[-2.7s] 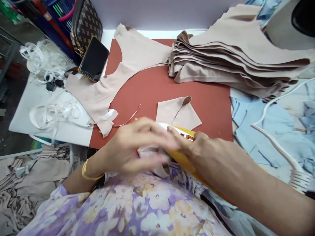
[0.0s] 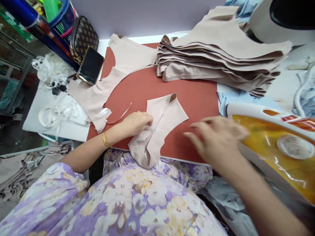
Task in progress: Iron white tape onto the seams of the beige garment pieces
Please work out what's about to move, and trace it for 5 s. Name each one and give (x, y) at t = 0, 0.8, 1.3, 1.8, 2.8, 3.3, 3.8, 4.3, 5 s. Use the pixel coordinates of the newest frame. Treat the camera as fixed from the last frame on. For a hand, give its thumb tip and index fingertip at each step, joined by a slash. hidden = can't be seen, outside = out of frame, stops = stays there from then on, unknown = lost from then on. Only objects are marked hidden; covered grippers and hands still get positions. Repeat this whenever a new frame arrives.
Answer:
beige underwear piece: (157, 128) (154, 136) outside hidden hidden hidden hidden hidden hidden
beige underwear piece: (113, 75) (113, 75) (113, 75) (115, 56) (117, 108) (156, 118) (160, 115) (160, 126) (158, 128)
long white tape: (118, 118) (118, 118) (118, 118) (118, 118) (118, 118) (118, 118) (118, 118) (118, 118) (114, 100)
left hand: (147, 126)/(149, 126) (138, 114)/(144, 113) outside (122, 69)/(125, 64) (120, 152)/(125, 153) (147, 158)/(150, 154) (135, 81)/(134, 82) (153, 135)/(159, 117) (117, 102)/(117, 103)

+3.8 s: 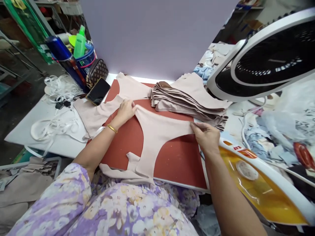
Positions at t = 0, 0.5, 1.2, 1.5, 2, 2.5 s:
beige underwear piece: (154, 138) (154, 148) stops
long white tape: (101, 130) (101, 130) (117, 120) (123, 124) (123, 131) (122, 138)
left hand: (135, 108)/(135, 108) (148, 156)/(154, 139) (118, 122)/(118, 123) (155, 126)/(154, 127) (156, 146)/(154, 148) (158, 151)/(155, 153)
right hand: (191, 122)/(192, 124) (158, 157)/(158, 148) (166, 159)/(166, 150) (178, 155)/(176, 149) (167, 156)/(167, 152) (165, 167)/(162, 160)

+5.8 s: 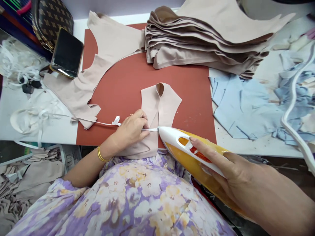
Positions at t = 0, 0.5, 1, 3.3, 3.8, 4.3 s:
yellow and white iron: (207, 164) (211, 166) (217, 168) (191, 152) (187, 155) (182, 159)
long white tape: (116, 123) (115, 121) (115, 118) stops
left hand: (147, 130)/(147, 130) (147, 125)/(148, 124) (142, 123)/(142, 124) (139, 123)/(140, 124) (137, 123)/(138, 124) (136, 122)/(138, 123)

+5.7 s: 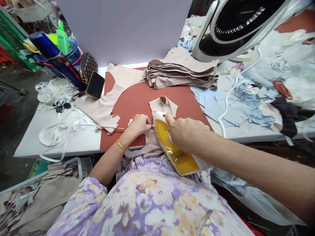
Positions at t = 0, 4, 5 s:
yellow and white iron: (175, 144) (174, 126) (252, 110)
long white tape: (129, 124) (113, 109) (113, 108)
left hand: (148, 125)/(150, 127) (133, 89)/(133, 98) (154, 119)/(157, 120)
right hand: (178, 132)/(169, 116) (176, 122)/(157, 122) (192, 113)/(193, 114)

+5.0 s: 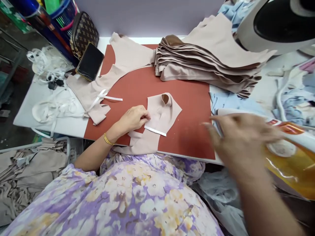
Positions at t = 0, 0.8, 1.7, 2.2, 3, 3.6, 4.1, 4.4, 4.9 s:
yellow and white iron: (278, 147) (261, 144) stops
beige underwear piece: (157, 125) (158, 118) (157, 123) (155, 123) (152, 127) (156, 129) (157, 129) (158, 127) (158, 127)
short white tape strip: (156, 131) (148, 125) hidden hidden hidden hidden hidden hidden hidden
left hand: (146, 119)/(149, 120) (145, 122)/(149, 122) (148, 113)/(154, 116) (130, 138)/(134, 134) (125, 152)/(122, 153) (152, 147)/(142, 145) (146, 160)/(147, 151) (157, 158)/(157, 154) (167, 152)/(164, 145)
right hand: (190, 126)/(193, 126) (148, 128)/(149, 129) (199, 174)/(194, 173) (160, 141)/(157, 139) (166, 157)/(161, 152) (156, 146)/(158, 143) (169, 172)/(160, 169) (175, 150)/(170, 149) (170, 134)/(168, 133)

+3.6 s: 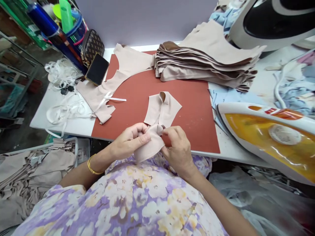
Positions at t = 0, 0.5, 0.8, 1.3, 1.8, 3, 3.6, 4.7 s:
left hand: (155, 133)/(145, 137) (150, 152)/(151, 144) (161, 151)/(161, 148) (170, 142)/(168, 139) (164, 141)/(159, 138) (162, 130)/(154, 137) (162, 130)/(155, 137) (159, 132)/(156, 137)
right hand: (160, 139)/(161, 136) (173, 160)/(164, 158) (178, 142)/(173, 142) (172, 127)/(171, 127) (162, 123)/(162, 116) (169, 142)/(168, 139) (169, 140)/(169, 134) (165, 136)/(168, 133)

